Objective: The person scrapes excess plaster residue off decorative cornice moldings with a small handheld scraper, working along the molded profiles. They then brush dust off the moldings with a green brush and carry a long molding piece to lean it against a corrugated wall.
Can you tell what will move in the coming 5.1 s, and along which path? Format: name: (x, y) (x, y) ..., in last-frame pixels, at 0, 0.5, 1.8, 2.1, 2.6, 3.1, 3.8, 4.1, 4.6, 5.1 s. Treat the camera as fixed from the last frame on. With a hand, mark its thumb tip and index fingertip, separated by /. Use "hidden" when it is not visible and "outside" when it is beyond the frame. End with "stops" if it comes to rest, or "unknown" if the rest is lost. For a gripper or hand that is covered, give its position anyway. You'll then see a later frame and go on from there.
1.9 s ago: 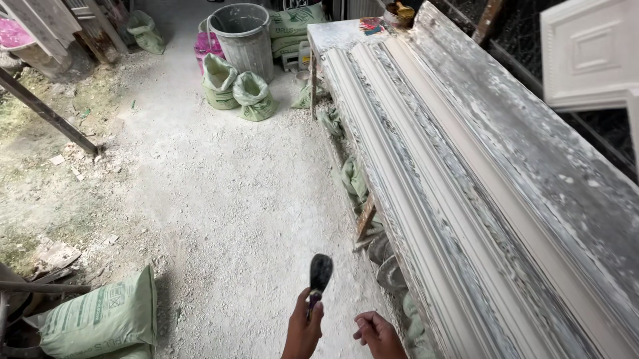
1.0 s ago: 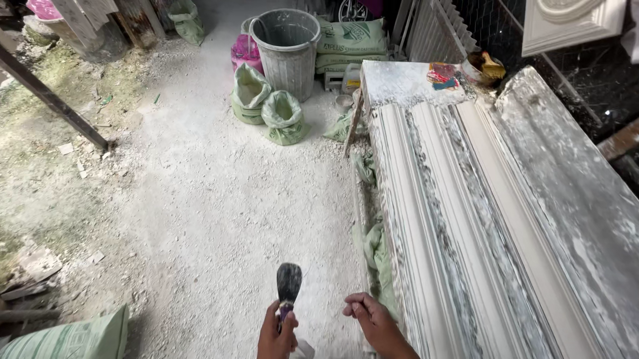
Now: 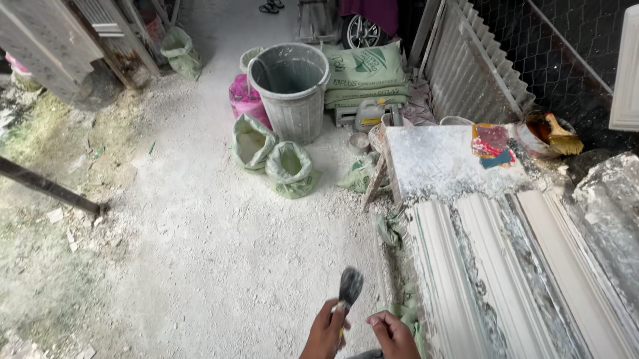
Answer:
small metal scraper with purple handle: (346, 299) (390, 264) (617, 330) (577, 258) (568, 250) (557, 245) (524, 211) (517, 215) (562, 237) (570, 256)
left hand: (342, 309)/(345, 303) (396, 269)/(388, 271) (597, 307)/(598, 304) (562, 247)/(560, 245) (553, 240)/(551, 239) (571, 253)/(567, 260) (524, 218)/(515, 211) (517, 218)/(506, 212) (542, 229)/(557, 232) (568, 251)/(571, 265)
right hand: (375, 320)/(369, 324) (397, 305)/(402, 279) (620, 342)/(620, 329) (578, 265)/(580, 255) (569, 256)/(568, 250) (548, 260)/(568, 253) outside outside outside outside

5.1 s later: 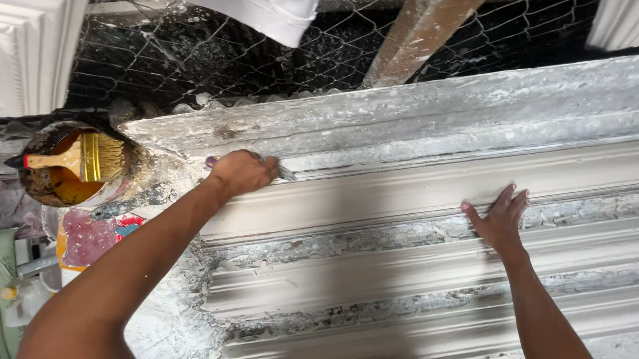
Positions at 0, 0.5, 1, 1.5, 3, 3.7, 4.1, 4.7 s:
small metal scraper with purple handle: (258, 168) (258, 170) (310, 162) (338, 160) (498, 136) (562, 128) (548, 132) (600, 119)
left hand: (252, 171)/(268, 167) (256, 177)/(262, 171) (299, 168)/(304, 161) (340, 164)/(339, 157) (504, 141)/(497, 138) (567, 135)/(561, 130) (559, 139)/(555, 130) (606, 128)/(598, 125)
right hand: (460, 203)/(516, 182) (455, 203)/(512, 181) (457, 202)/(513, 181) (455, 204)/(510, 183) (577, 178)/(627, 159) (561, 185)/(606, 167) outside outside

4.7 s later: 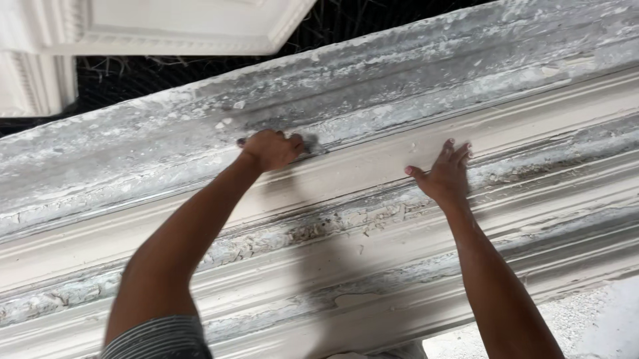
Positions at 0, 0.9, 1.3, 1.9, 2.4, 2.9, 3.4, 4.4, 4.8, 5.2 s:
small metal scraper with purple handle: (286, 144) (430, 105) (417, 111) (501, 85) (500, 100) (524, 104) (544, 97) (605, 80) outside outside
left hand: (290, 153)/(292, 149) (436, 112)/(440, 101) (422, 119)/(424, 108) (509, 93)/(501, 92) (495, 113)/(498, 99) (513, 112)/(520, 103) (535, 102)/(542, 95) (596, 87)/(600, 82) (624, 76)/(617, 77) outside
right hand: (406, 169)/(455, 141) (541, 126)/(581, 100) (537, 125)/(580, 100) (529, 127)/(566, 102) outside outside outside outside outside outside

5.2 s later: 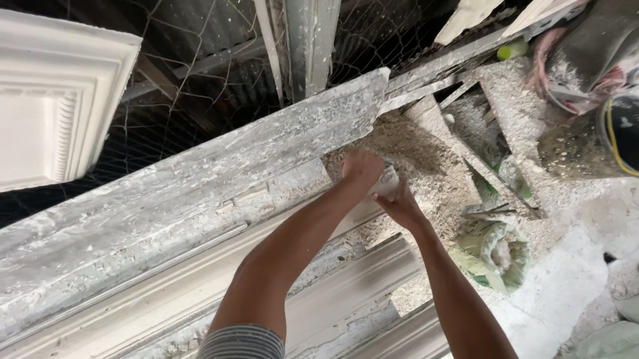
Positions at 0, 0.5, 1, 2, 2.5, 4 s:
small metal scraper with purple handle: (377, 167) (229, 294) outside outside outside outside
left hand: (370, 167)/(369, 166) (233, 302)/(226, 295) outside outside outside outside
right hand: (370, 192)/(403, 167) (369, 175)/(413, 155) (169, 346)/(177, 341) outside outside outside

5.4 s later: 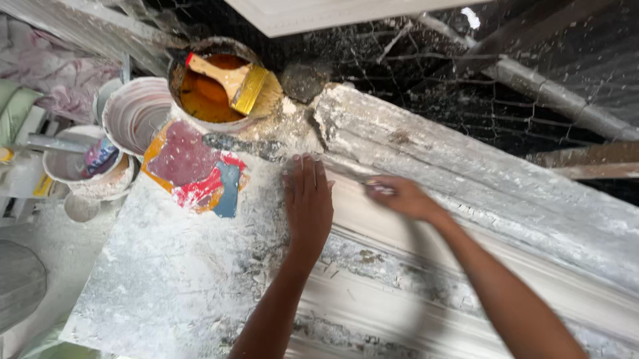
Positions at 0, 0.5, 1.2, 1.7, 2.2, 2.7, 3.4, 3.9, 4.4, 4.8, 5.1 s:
small metal scraper with purple handle: (361, 181) (377, 178) (414, 203) (332, 189) (376, 190) (352, 177) (350, 188) (333, 185) (391, 197) (407, 201) (372, 186)
left hand: (327, 183)/(311, 161) (316, 187)/(301, 191) (328, 205)/(315, 193) (325, 202)/(329, 183) (370, 196)/(368, 189) (346, 186)/(337, 177) (341, 189)/(366, 195) (315, 182)/(345, 190) (392, 209)/(397, 202) (402, 209)/(403, 199) (366, 194)/(368, 181)
right hand: (363, 193)/(358, 184) (377, 185)/(377, 181) (412, 210)/(409, 210) (454, 269)/(468, 253) (487, 277)/(537, 275) (486, 276)/(533, 276) stops

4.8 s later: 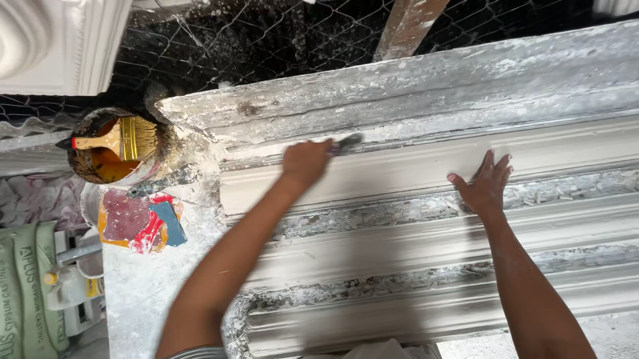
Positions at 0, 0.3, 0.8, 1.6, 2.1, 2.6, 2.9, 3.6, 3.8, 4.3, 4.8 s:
small metal scraper with purple handle: (332, 149) (291, 153) (414, 134) (454, 138) (394, 152) (468, 129) (294, 153) (463, 131) (417, 143) (573, 116) (516, 121)
left hand: (331, 158)/(330, 149) (287, 164)/(288, 151) (412, 131)/(404, 137) (448, 141)/(447, 140) (389, 163)/(392, 145) (469, 133)/(470, 132) (295, 158)/(289, 148) (459, 143)/(462, 129) (400, 149)/(414, 136) (567, 119)/(560, 120) (513, 131)/(506, 123)
right hand: (447, 177)/(494, 152) (445, 173)/(492, 148) (434, 171)/(479, 150) (519, 167)/(570, 144) (520, 173)/(572, 149) (528, 172)/(580, 149) (523, 170)/(577, 147) (520, 169)/(573, 146) (516, 170)/(569, 149) (564, 177)/(564, 164) (624, 157)/outside

